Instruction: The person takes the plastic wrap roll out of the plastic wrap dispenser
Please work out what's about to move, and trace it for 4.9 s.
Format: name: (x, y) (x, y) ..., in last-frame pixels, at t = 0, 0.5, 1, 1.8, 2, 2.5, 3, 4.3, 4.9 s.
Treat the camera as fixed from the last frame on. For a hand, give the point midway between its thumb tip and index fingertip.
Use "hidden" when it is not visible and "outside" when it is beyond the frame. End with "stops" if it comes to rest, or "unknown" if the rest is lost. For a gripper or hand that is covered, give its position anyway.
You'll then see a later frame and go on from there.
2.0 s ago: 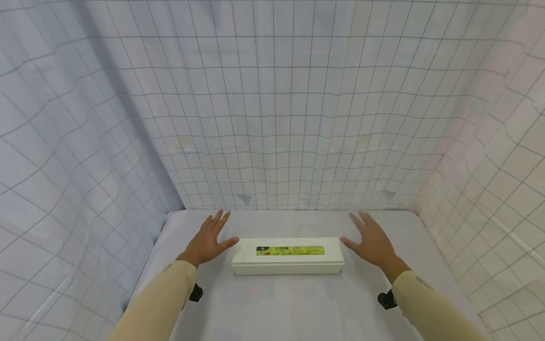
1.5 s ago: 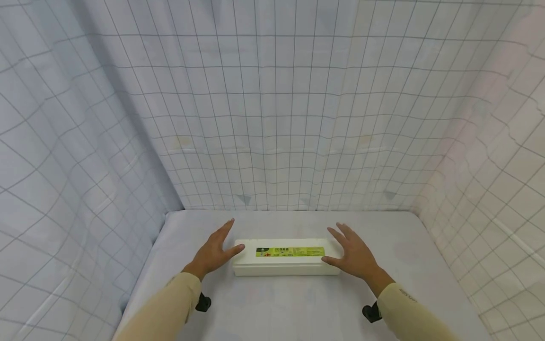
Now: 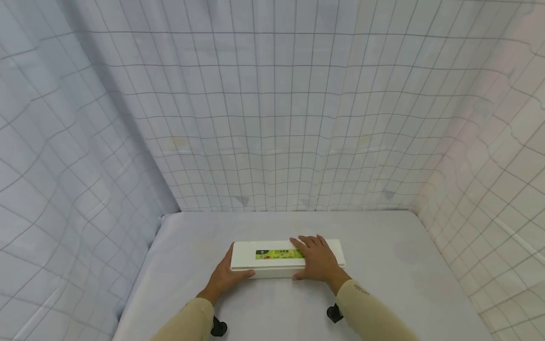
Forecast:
white dispenser lid with green label: (288, 254) (287, 253) (287, 254) (288, 253) (288, 251) (288, 250) (289, 248) (296, 246) (315, 245)
right hand: (283, 257) (286, 255) (287, 256) (287, 255) (288, 255) (288, 255) (288, 251) (290, 249) (308, 250)

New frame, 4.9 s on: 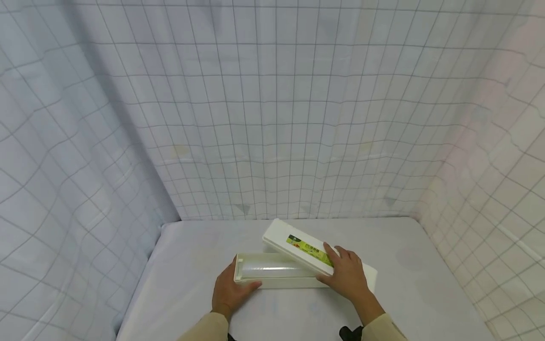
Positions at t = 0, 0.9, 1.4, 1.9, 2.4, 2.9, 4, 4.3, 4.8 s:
white dispenser lid with green label: (318, 254) (351, 261) (376, 266) (399, 276) (416, 287) (432, 294) stops
right hand: (311, 259) (346, 268) (368, 273) (390, 282) (410, 297) (423, 301) (416, 276) (402, 262) (368, 252)

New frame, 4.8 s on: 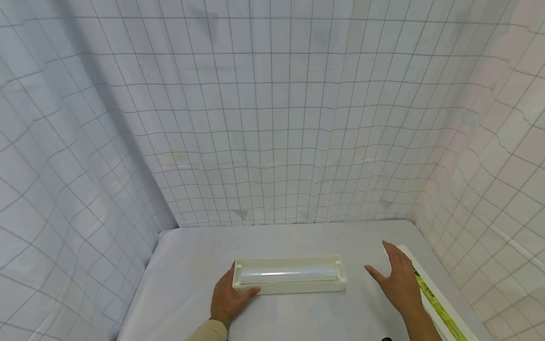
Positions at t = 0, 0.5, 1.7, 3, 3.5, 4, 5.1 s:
right hand: (366, 255) (329, 261) (301, 272) (295, 275) (296, 276) (297, 276) (298, 269)

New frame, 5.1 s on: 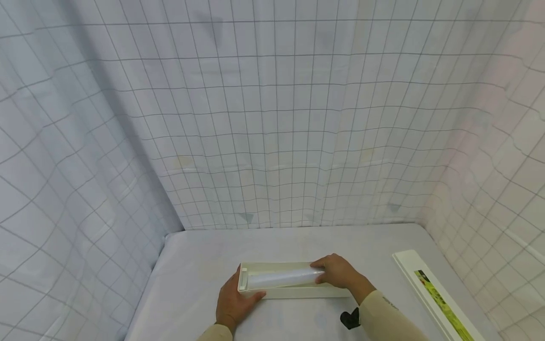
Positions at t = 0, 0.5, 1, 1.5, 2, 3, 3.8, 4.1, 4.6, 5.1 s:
clear plastic wrap roll: (295, 278) (298, 277) (302, 274) (308, 270) (321, 264) (350, 257) (369, 265) (373, 267) (372, 271) (372, 272)
right hand: (304, 274) (308, 273) (312, 271) (317, 270) (330, 269) (357, 269) (376, 281) (379, 282) (380, 285) (380, 287)

